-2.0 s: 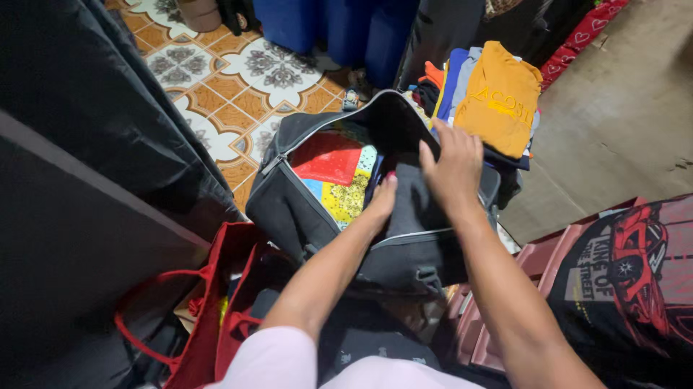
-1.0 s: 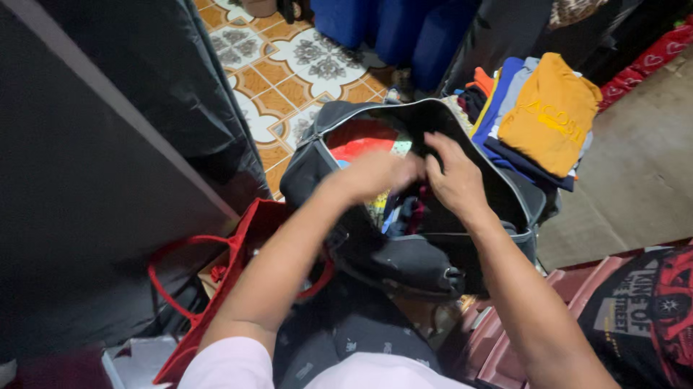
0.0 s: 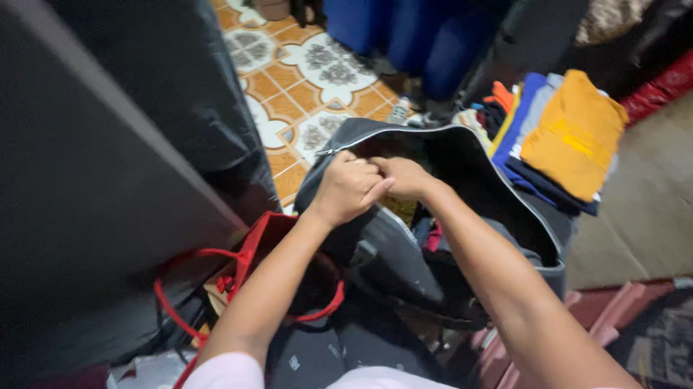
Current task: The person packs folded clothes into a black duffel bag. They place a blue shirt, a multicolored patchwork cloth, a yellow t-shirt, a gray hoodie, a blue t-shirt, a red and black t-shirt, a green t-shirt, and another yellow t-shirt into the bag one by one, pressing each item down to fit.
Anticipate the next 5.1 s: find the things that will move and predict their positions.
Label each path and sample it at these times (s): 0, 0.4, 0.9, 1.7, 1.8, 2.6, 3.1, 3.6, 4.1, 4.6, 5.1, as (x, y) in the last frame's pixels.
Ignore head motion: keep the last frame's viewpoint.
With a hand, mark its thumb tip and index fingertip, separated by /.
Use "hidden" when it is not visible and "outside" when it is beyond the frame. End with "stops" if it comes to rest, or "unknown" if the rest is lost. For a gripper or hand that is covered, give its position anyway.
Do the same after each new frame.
black duffel bag: (431, 216) (440, 223) (470, 252) (497, 364) stops
yellow Lacoste t-shirt: (575, 136) (575, 136) (575, 136) (575, 136) (575, 136) (633, 128) (510, 291) (447, 300) (503, 223) (491, 228) (518, 227)
left hand: (394, 182)/(381, 188) (469, 284)/(444, 256) (475, 316)/(465, 296) (503, 246)/(498, 224) (519, 258)/(505, 226) (477, 181)/(488, 195) (423, 211)/(518, 205) (391, 271)/(460, 252) (490, 179)/(532, 167) (491, 185)/(519, 172) (503, 193)/(516, 179)
right hand: (371, 187)/(370, 168) (477, 248)/(474, 236) (526, 274)/(529, 273) (501, 238)/(494, 204) (561, 188)/(560, 169) (678, 122)/(673, 104) outside/(671, 323) (541, 266)/(502, 244) (580, 191)/(548, 182) (576, 223)/(573, 203) (571, 286)/(588, 258)

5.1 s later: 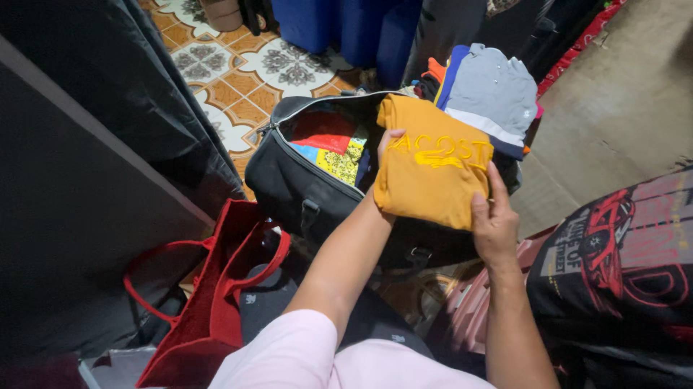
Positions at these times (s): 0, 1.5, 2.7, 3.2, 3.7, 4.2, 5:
yellow Lacoste t-shirt: (434, 162) (417, 186) (429, 185) (419, 180) (416, 194) (426, 188) (433, 170)
left hand: (418, 135)/(434, 126) (464, 193)/(456, 197) (418, 223)/(430, 215) (426, 243)/(442, 223) (374, 170)/(371, 161) (365, 183)/(361, 179) (418, 219)/(407, 220)
right hand: (472, 197)/(484, 172) (466, 164)/(468, 157) (357, 246)/(374, 238) (359, 261)/(370, 256) (391, 165)/(414, 155) (386, 187)/(413, 172) (392, 166)/(416, 187)

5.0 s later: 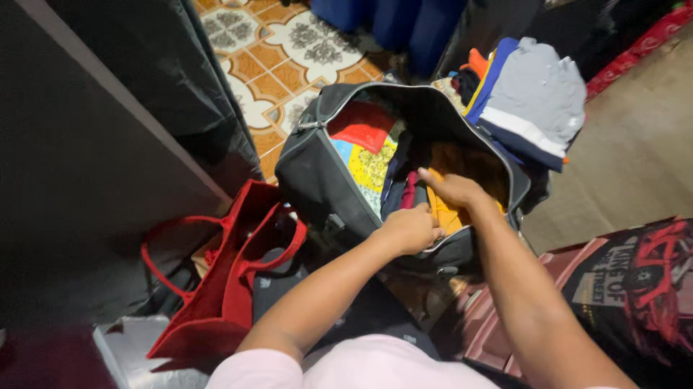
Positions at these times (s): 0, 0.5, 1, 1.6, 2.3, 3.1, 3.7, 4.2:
black duffel bag: (401, 178) (403, 194) (402, 181) (394, 175) (396, 189) (401, 186) (412, 192) (423, 188)
yellow Lacoste t-shirt: (466, 184) (454, 201) stops
left hand: (448, 234)/(435, 233) (414, 265)/(405, 249) (391, 168)/(385, 140) (422, 104)/(429, 99) (389, 189)/(385, 186) (428, 145)/(435, 111) (404, 204)/(407, 187) (424, 179)/(408, 182)
right hand: (423, 175)/(444, 198) (420, 210)/(436, 173) (405, 146)/(374, 151) (376, 152)/(353, 164) (381, 226)/(386, 230) (455, 154)/(487, 113) (459, 187)/(448, 176) (450, 161)/(456, 140)

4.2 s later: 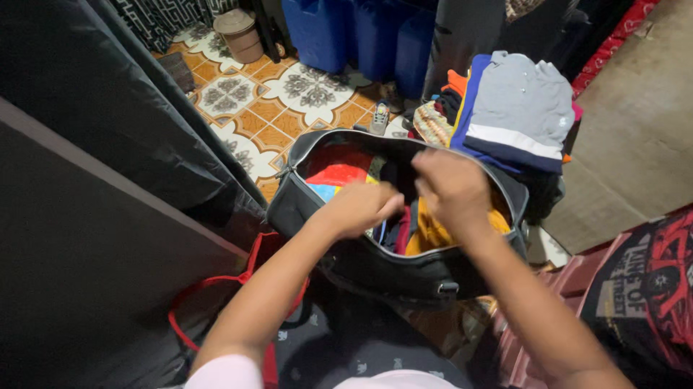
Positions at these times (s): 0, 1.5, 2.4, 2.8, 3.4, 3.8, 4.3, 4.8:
black duffel bag: (398, 216) (359, 208) (359, 208) (359, 208) (359, 208) (386, 236) (391, 217) (378, 213)
gray shirt with white and navy stripes: (521, 110) (503, 91) (415, 302) (431, 209) (441, 212) (460, 159) (431, 234) (430, 283)
left hand: (401, 205)/(389, 208) (436, 179)/(442, 165) (365, 274)/(411, 271) (409, 212)/(445, 215) (399, 192)/(407, 199) (403, 138)/(429, 138) (386, 239)/(396, 244) (390, 308)/(410, 296)
right hand: (423, 181)/(423, 161) (539, 101)/(529, 93) (460, 255)/(447, 250) (458, 157)/(452, 152) (474, 154)/(468, 159) (464, 284)/(470, 283) (477, 284)/(481, 278) (479, 233)/(472, 227)

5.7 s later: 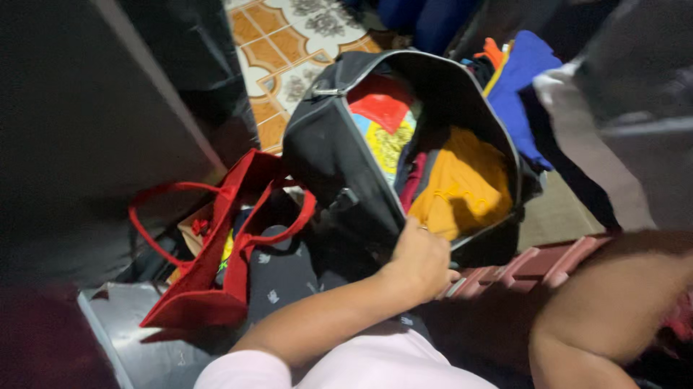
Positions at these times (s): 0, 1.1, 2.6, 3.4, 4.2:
black duffel bag: (401, 160) (408, 161) (418, 165) (428, 158) (417, 150)
gray shirt with white and navy stripes: (617, 135) (466, 200) (481, 159) (469, 175) (481, 169)
left hand: (461, 280)/(434, 257) (458, 150)/(442, 121) (487, 187)/(490, 188) (484, 240)/(498, 221) (426, 132)/(422, 124)
right hand: (547, 156)/(551, 147) (513, 170)/(530, 158) (482, 235)/(486, 226) (495, 262)/(498, 251) (439, 140)/(456, 112)

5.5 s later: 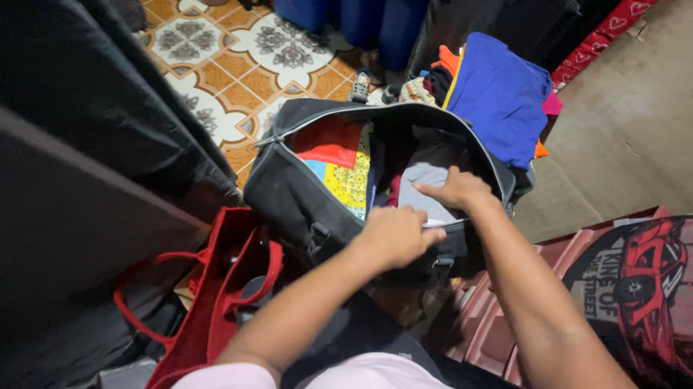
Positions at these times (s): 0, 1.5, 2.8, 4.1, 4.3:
gray shirt with white and navy stripes: (433, 184) (440, 195) (471, 208) hidden hidden
blue t-shirt: (500, 99) (500, 99) (511, 77) (432, 239) (441, 237)
left hand: (438, 237)/(419, 226) (380, 166)/(363, 144) (500, 149)/(538, 95) (466, 213)/(445, 162) (476, 205)/(477, 171)
right hand: (414, 192)/(451, 173) (418, 182)/(438, 175) (550, 95)/(539, 87) (443, 204)/(436, 176) (465, 194)/(459, 167)

